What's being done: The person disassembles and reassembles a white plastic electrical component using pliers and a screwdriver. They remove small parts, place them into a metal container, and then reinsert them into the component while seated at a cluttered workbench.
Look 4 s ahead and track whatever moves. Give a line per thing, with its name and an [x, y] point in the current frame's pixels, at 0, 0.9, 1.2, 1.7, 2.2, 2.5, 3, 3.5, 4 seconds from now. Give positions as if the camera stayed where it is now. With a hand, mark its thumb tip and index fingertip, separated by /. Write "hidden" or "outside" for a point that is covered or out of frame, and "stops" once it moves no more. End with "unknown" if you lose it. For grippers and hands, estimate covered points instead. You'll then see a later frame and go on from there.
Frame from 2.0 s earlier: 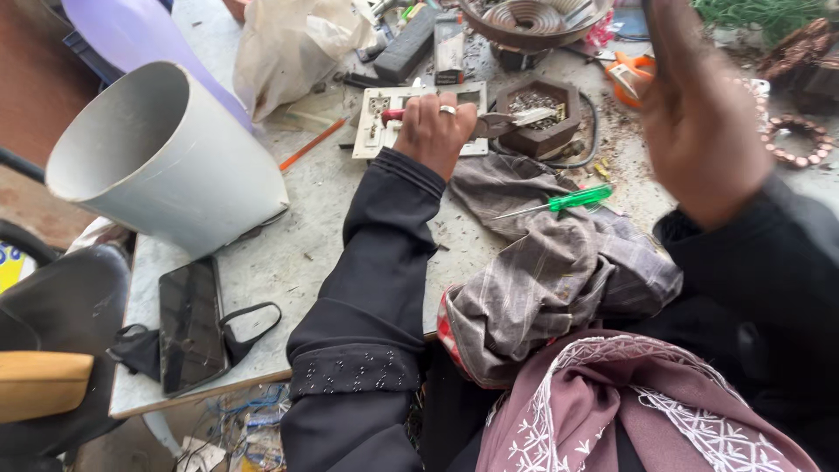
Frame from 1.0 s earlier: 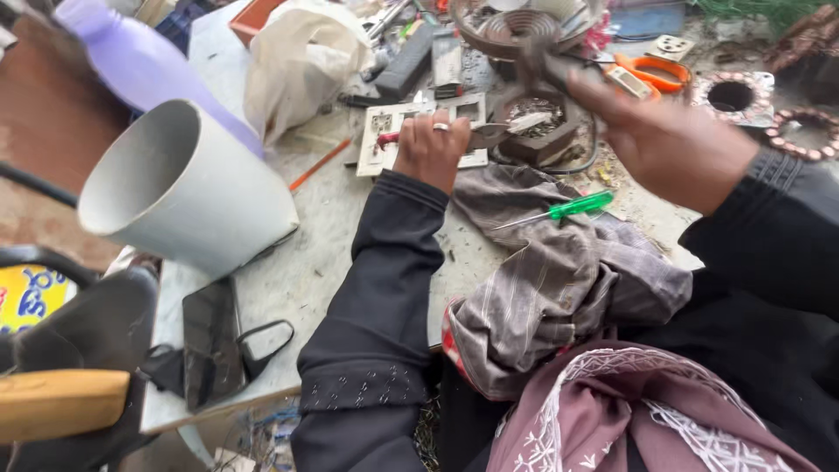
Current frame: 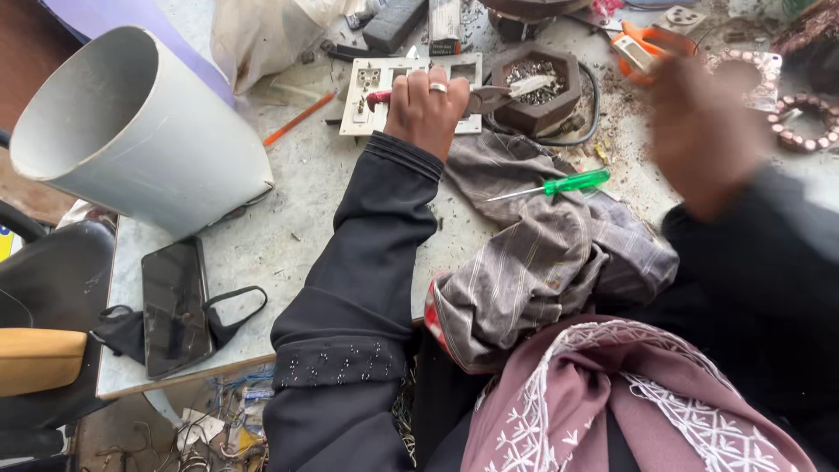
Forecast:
red-handled pliers: [469, 98] [436, 105] [358, 80] [381, 93] [383, 92] [411, 101] [415, 101] [426, 101] [424, 99]
metal hammer: [688, 92] [654, 73] [652, 86] [612, 76] [612, 76] hidden hidden hidden hidden
small white switch module: [531, 87] [453, 89] [429, 89] [429, 89] [447, 73] [498, 51] [499, 55] [505, 45] [513, 30]
left hand: [443, 97]/[448, 96] [416, 108]/[419, 91] [368, 96]/[346, 80] [393, 108]/[370, 91] [401, 104]/[379, 85] [424, 117]/[411, 91] [430, 117]/[418, 86] [434, 112]/[420, 93] [439, 110]/[416, 93]
right hand: [639, 112]/[640, 99] [634, 95]/[633, 20] [657, 111]/[634, 62] [506, 115]/[490, 100] [460, 90]/[453, 73] [513, 60]/[503, 34] [516, 62]/[500, 38] [521, 47]/[506, 28] [530, 29]/[516, 2]

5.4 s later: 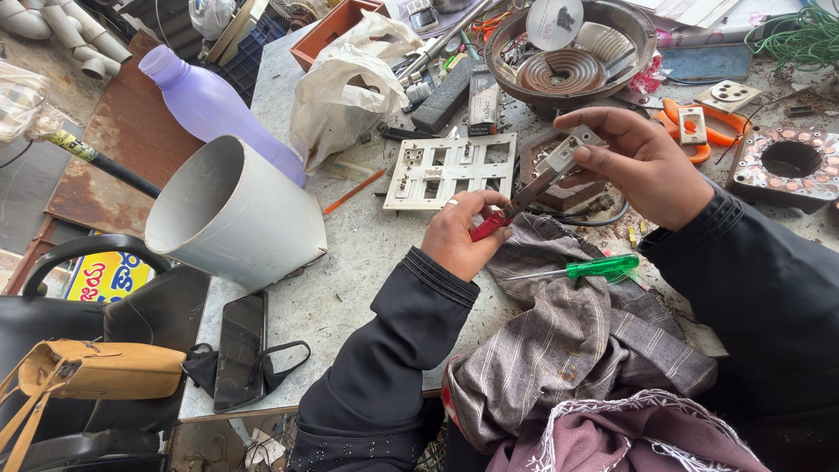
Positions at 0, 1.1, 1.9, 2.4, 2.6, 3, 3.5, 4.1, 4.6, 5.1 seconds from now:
red-handled pliers: [503, 216] [472, 210] [464, 213] [459, 204] [458, 208] [461, 200] [463, 203] [466, 212] stops
metal hammer: hidden [693, 166] [641, 145] [598, 198] [613, 157] [614, 177] [634, 170] [741, 154] [734, 160] [712, 147]
small white switch module: [570, 151] [534, 170] [531, 177] [522, 174] [528, 178] [527, 171] [529, 169] [519, 161] [508, 165] [513, 165]
left hand: [508, 233]/[503, 204] [462, 212]/[451, 209] [445, 212]/[445, 210] [449, 206]/[442, 203] [442, 204]/[443, 203] [448, 202]/[446, 201] [451, 203]/[443, 199] [462, 230]/[438, 210] [458, 223]/[448, 213] [469, 222]/[455, 211]
right hand: [581, 152]/[560, 122] [657, 176]/[665, 149] [605, 157]/[610, 150] [576, 179]/[583, 168] [571, 164]/[559, 166] [564, 188]/[570, 173] [591, 161]/[605, 149] [658, 130]/[677, 114] [630, 171]/[630, 161] outside

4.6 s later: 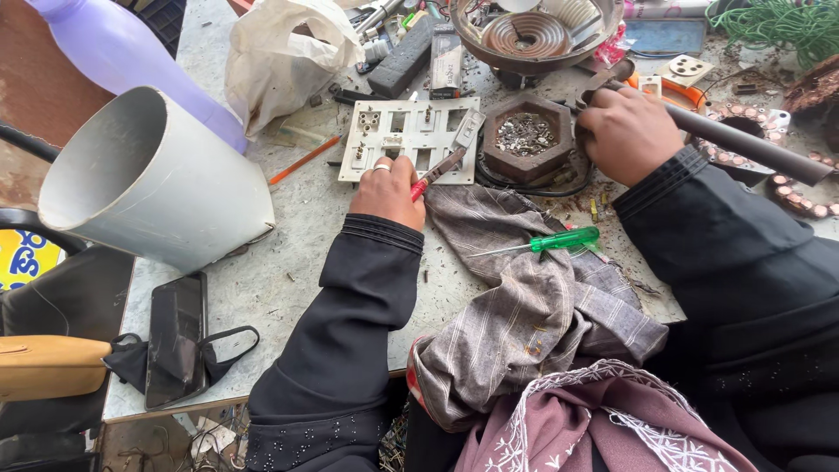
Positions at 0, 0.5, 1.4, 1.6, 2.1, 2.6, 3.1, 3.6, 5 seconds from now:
red-handled pliers: [425, 182] [437, 179] [417, 164] [412, 160] [406, 148] [352, 162] [320, 162] [313, 193] [313, 193]
metal hammer: [688, 123] [698, 64] stops
small white switch module: [468, 128] [473, 129] [454, 113] [449, 112] [444, 139] [444, 139] [444, 139] [444, 139] [550, 100]
left hand: [417, 191]/[406, 180] [428, 190]/[414, 177] [420, 179]/[403, 167] [421, 174]/[402, 164] [413, 160]/[393, 155] [350, 171]/[335, 164] [330, 163]/[309, 145] [352, 156]/[348, 145] [429, 184]/[436, 150]
right hand: [589, 136]/[590, 125] outside [574, 112]/[562, 110] [542, 124]/[532, 119] [545, 123]/[530, 117] [549, 129]/[535, 121] [608, 78]/[598, 78] [610, 80]/[599, 75] [573, 107]/[561, 90]

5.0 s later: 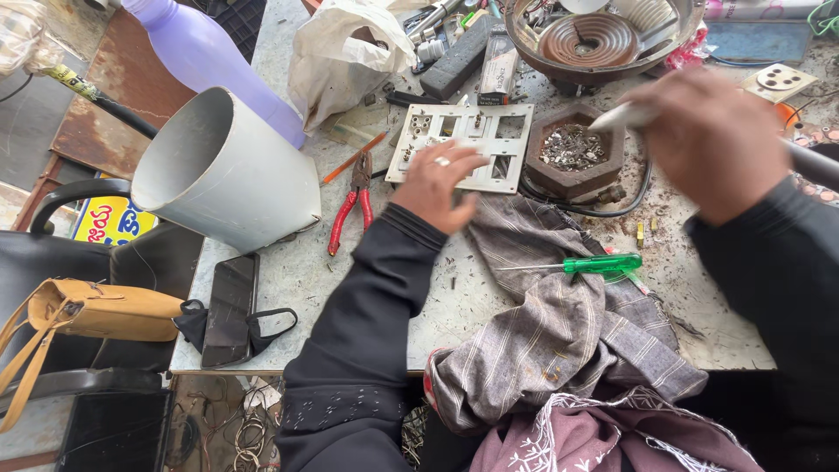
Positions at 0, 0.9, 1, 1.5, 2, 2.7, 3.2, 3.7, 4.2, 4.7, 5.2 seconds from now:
small white switch module: [616, 118] [614, 94] stops
white plastic switchboard plate: [460, 147] [403, 92] [455, 116] [492, 170] [504, 172] [506, 173] [514, 172] [518, 174] [522, 173] [495, 169] [520, 181]
left hand: [474, 195]/[484, 161] [365, 139]/[362, 127] [405, 148]/[403, 135] [481, 177]/[412, 128] [524, 212]/[534, 186] [520, 220]/[529, 201] [515, 227]/[537, 207] [523, 233]/[546, 216] [524, 239]/[551, 222] [531, 229]/[516, 193] [371, 190]/[393, 134]
right hand: [644, 127]/[631, 107] [615, 141]/[603, 123] [600, 163]/[576, 144] [591, 186]/[577, 167] [576, 196]/[549, 179] [569, 216]/[565, 198] [576, 207]/[551, 195] [573, 218]/[552, 212] [576, 220]/[554, 212] [552, 257]/[533, 205] [607, 175]/[597, 161]

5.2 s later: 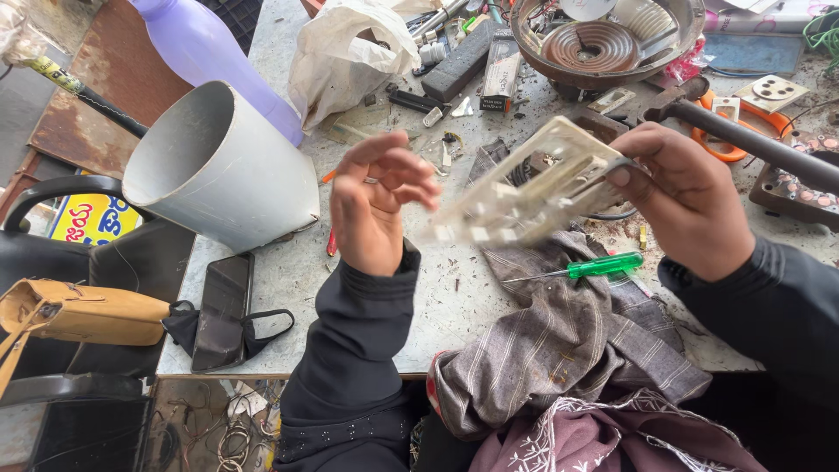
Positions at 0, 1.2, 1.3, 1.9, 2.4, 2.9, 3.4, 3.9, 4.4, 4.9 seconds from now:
white plastic switchboard plate: [527, 186] [456, 219] [441, 214] [410, 167] [506, 208] [509, 201] [513, 205] [483, 207] stops
green-handled screwdriver: [578, 270] [582, 277] [578, 279] [560, 285] [571, 234] [567, 233] [559, 239] [566, 237] [572, 237] [578, 236]
left hand: [384, 191]/[405, 135] [427, 175]/[441, 156] [416, 168]/[427, 150] [386, 156]/[384, 140] [489, 223]/[491, 211] [496, 207]/[494, 199] [501, 231]/[502, 216] [462, 220]/[462, 209] stops
right hand: [613, 182]/[604, 169] [584, 282]/[573, 251] [589, 290]/[572, 263] [575, 303]/[558, 276] [573, 250]/[556, 230] [571, 247]/[548, 225] [567, 252]/[545, 231] [578, 246]/[555, 236] [582, 234]/[564, 243] [591, 228]/[561, 242]

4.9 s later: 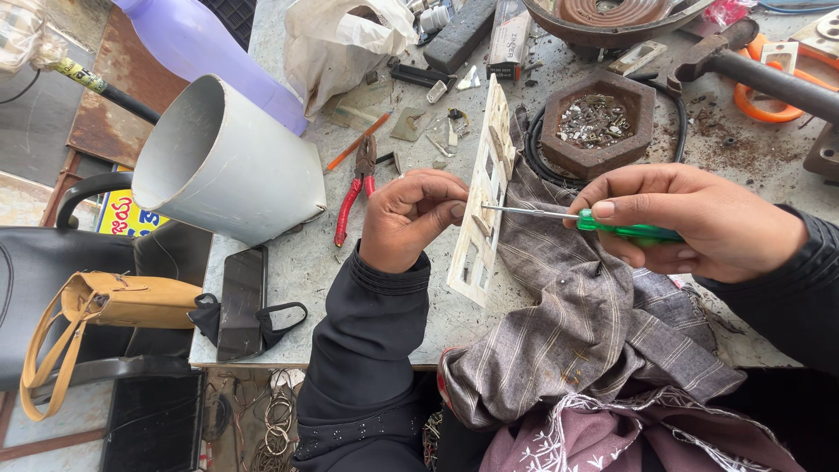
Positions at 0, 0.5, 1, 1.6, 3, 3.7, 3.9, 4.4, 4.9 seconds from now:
green-handled screwdriver: [587, 220] [586, 220] [586, 216] [592, 210] [559, 244] [589, 246] [576, 252] [587, 232] [575, 234]
left hand: [460, 211]/[461, 197] [459, 211]/[460, 196] [464, 214]/[464, 201] [461, 209]/[462, 196] [439, 226]/[440, 213] [460, 241]/[462, 224] stops
right hand: [605, 209]/[573, 224] [604, 208]/[571, 224] [594, 217]/[564, 204] [608, 232]/[564, 208] [577, 269]/[532, 227] [592, 258]/[546, 239] [598, 279]/[548, 237] [620, 268]/[542, 220] [611, 266]/[571, 214]

